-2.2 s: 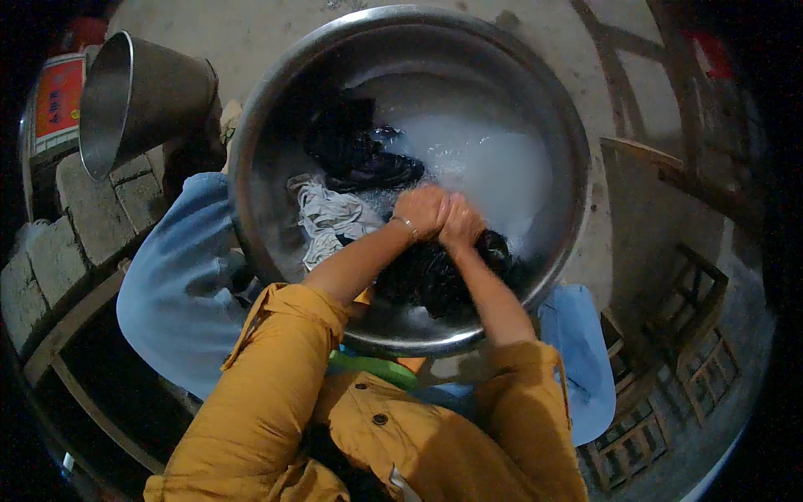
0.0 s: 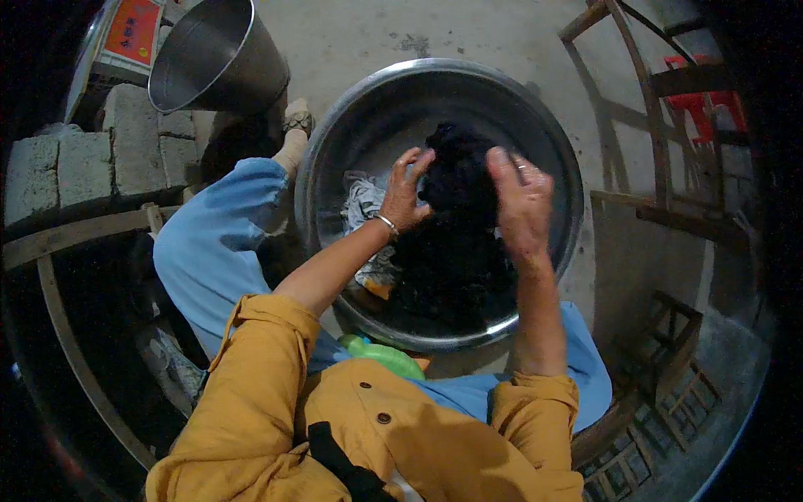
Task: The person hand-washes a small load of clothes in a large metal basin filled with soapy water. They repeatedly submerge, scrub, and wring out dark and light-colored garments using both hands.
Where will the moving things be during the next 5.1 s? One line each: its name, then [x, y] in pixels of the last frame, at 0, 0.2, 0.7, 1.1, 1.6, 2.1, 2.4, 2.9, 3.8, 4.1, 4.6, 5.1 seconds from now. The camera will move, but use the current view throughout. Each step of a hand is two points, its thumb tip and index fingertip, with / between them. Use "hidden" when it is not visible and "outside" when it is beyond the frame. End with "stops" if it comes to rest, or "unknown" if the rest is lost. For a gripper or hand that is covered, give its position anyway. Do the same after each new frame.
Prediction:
dark navy garment with white stripes: [459, 176] [493, 174] [472, 191] [446, 186] [471, 189] [465, 176] [460, 171] [467, 200] hidden hidden [436, 242] [430, 213]
left hand: [439, 201]/[430, 156] [423, 180]/[429, 165] [439, 208]/[441, 187] [458, 247]/[466, 229] [434, 222]/[422, 200] [414, 140]/[404, 145] [425, 165]/[407, 158] [459, 202]/[462, 196] [442, 215]/[440, 209] [446, 153]/[439, 145] [442, 248]/[437, 244] [456, 191]/[447, 194]
right hand: [496, 149]/[489, 171] [533, 124]/[523, 159] [512, 203]/[521, 198] [455, 200]/[465, 190] [516, 204]/[523, 211] [544, 169]/[534, 182] [511, 188]/[526, 182] [465, 163]/[471, 157] [445, 214]/[449, 210] [468, 160]/[477, 161] [449, 246]/[455, 248] [459, 190]/[462, 199]

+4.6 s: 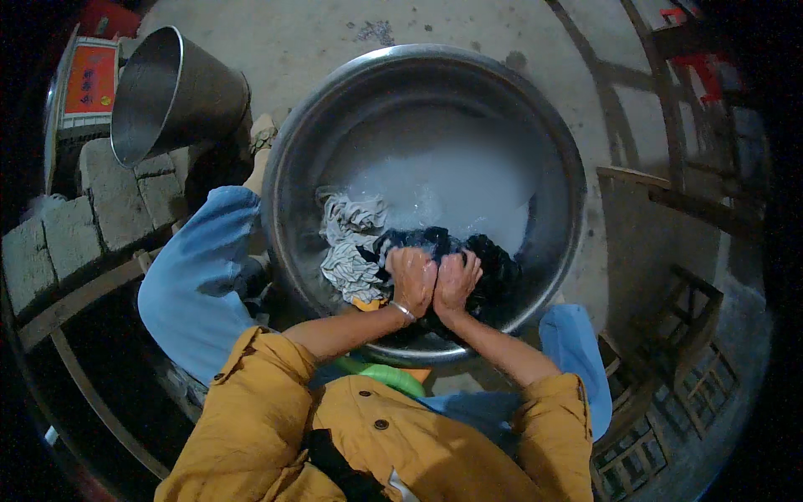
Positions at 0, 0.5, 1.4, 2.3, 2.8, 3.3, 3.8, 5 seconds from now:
dark navy garment with white stripes: [429, 246] [426, 208] [415, 239] [416, 226] [393, 220] [431, 223] [462, 181] [416, 211]
left hand: [431, 259]/[426, 253] [446, 188]/[438, 191] [416, 263]/[413, 248] [423, 221]/[424, 206] [421, 243]/[425, 229] [433, 221]/[428, 204] [383, 175]/[389, 158] [415, 162]/[411, 158]
right hand: [441, 254]/[448, 254] [450, 184]/[456, 193] [428, 258]/[433, 249] [435, 221]/[436, 213] [428, 241]/[431, 232] [466, 202]/[475, 186] [558, 193]/[551, 168] [434, 177]/[438, 167]

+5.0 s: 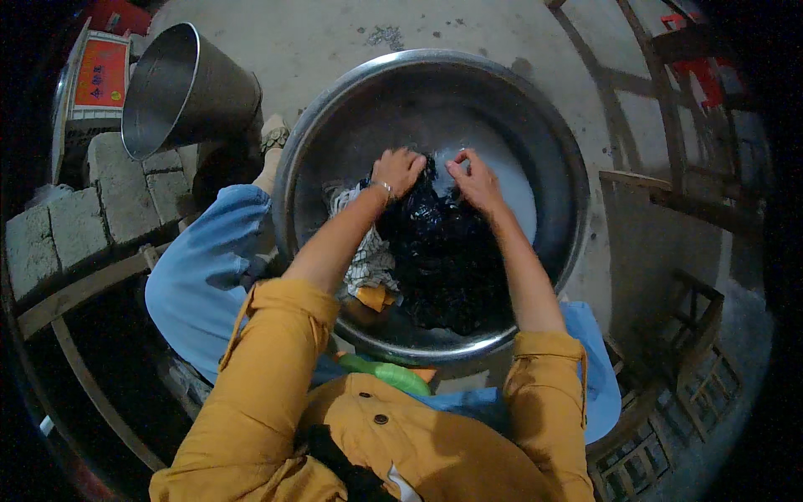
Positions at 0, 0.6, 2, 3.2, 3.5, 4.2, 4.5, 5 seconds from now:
dark navy garment with white stripes: [424, 211] [424, 225] [416, 228] [498, 205] stops
gray striped garment with orange cuffs: [366, 254] [366, 254] [366, 254] [437, 166] [412, 224] [426, 195] [420, 207] [408, 247]
left hand: [425, 163]/[421, 160] [422, 263]/[418, 245] [424, 220]/[419, 220] [414, 132]/[402, 139] [426, 227]/[418, 218] [435, 167]/[424, 170] [420, 178]/[408, 171] [414, 271]/[410, 264]
right hand: [444, 178]/[447, 168] [430, 252]/[437, 243] [431, 218]/[435, 218] [486, 151]/[494, 159] [438, 234]/[442, 223] [444, 168]/[449, 164] [431, 181]/[437, 179] [422, 268]/[426, 260]

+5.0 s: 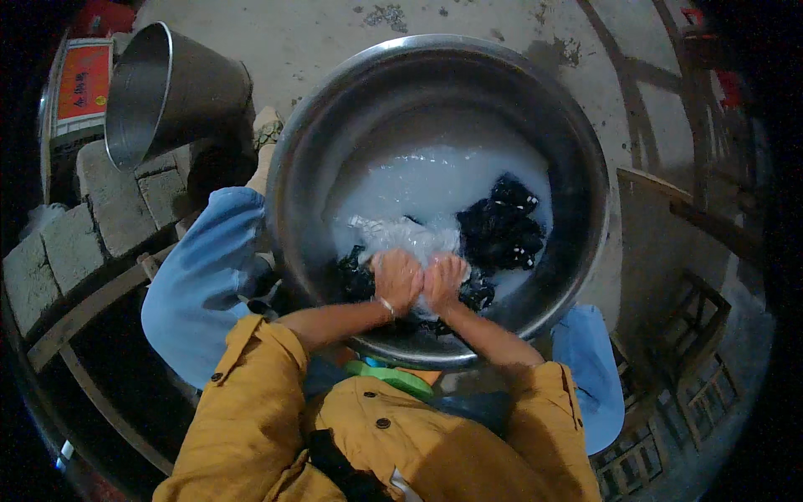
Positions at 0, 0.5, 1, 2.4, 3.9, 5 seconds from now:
dark navy garment with white stripes: [502, 226] [502, 226] [459, 281] [457, 281] [468, 281] [475, 296]
gray striped garment with orange cuffs: [412, 247] [433, 219] [387, 231] [390, 266] [390, 243] [410, 292]
left hand: [419, 271]/[414, 264] [439, 171]/[432, 159] [454, 229]/[449, 218] [419, 292]/[412, 284] [422, 277]/[421, 268] [409, 273]/[408, 273]
right hand: [427, 268]/[431, 258] [452, 167]/[464, 161] [462, 235]/[461, 239] [423, 285]/[426, 281] [426, 276]/[432, 275] [418, 279]/[424, 280]

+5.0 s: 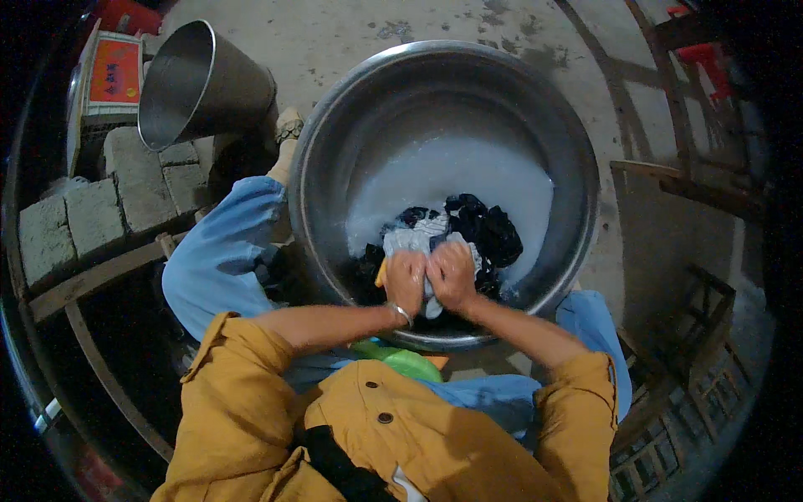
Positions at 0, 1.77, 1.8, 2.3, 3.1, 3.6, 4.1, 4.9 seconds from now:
dark navy garment with white stripes: [477, 231] [481, 251] [483, 247] [494, 237] [446, 226] [469, 211] [436, 175] [426, 222]
black garment: [395, 301] [395, 301] [395, 301] [395, 301] [395, 301] [418, 271] [496, 261] [495, 263]
gray striped garment with orange cuffs: [420, 251] [407, 218] [405, 214] [406, 193] [406, 193] [425, 211] [414, 263] [414, 263]
left hand: [419, 258]/[419, 261] [435, 246]/[431, 243] [437, 238]/[432, 236] [509, 204]/[499, 201] [458, 243]/[456, 236] [423, 171]/[399, 167] [394, 190]/[377, 191] [442, 273]/[440, 268]
right hand: [427, 260]/[434, 262] [441, 252]/[447, 255] [443, 244]/[449, 248] [511, 205]/[512, 203] [460, 241]/[464, 240] [486, 225]/[501, 231] [484, 169]/[494, 163] [441, 269]/[444, 260]

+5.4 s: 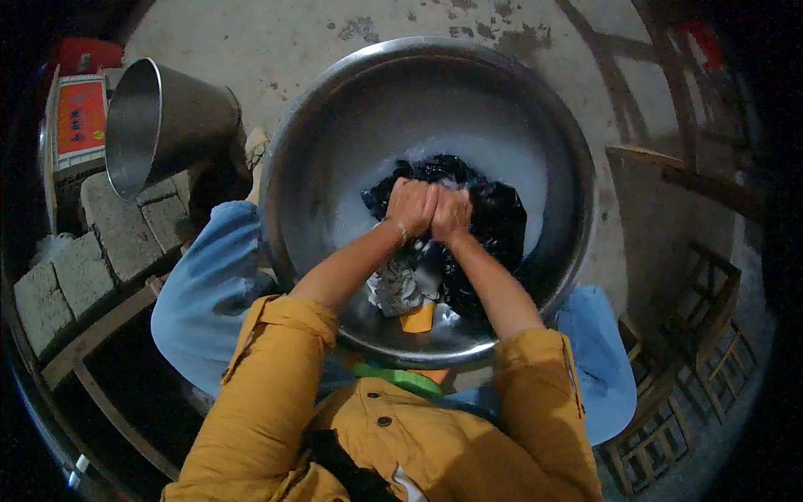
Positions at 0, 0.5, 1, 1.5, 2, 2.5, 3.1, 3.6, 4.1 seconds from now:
dark navy garment with white stripes: [408, 186] [403, 184] [385, 222] [394, 183] [397, 189] [379, 196] [377, 176] [366, 193] [347, 187]
black garment: [479, 232] [460, 287] [463, 267] [475, 263] [453, 322] [440, 263] [474, 264] [435, 314] [449, 233]
left hand: [439, 191]/[431, 199] [468, 190]/[454, 171] [414, 285]/[414, 275] [453, 183]/[447, 181] [478, 206]/[456, 200] [419, 243]/[417, 236] [469, 191]/[473, 179] [397, 266]/[399, 241] [452, 141]/[440, 150]
right hand: [435, 194]/[437, 195] [481, 184]/[480, 183] [422, 270]/[422, 265] [458, 172]/[464, 175] [472, 215]/[469, 211] [424, 244]/[428, 242] [506, 185]/[506, 189] [402, 260]/[409, 254] [457, 155]/[463, 165]

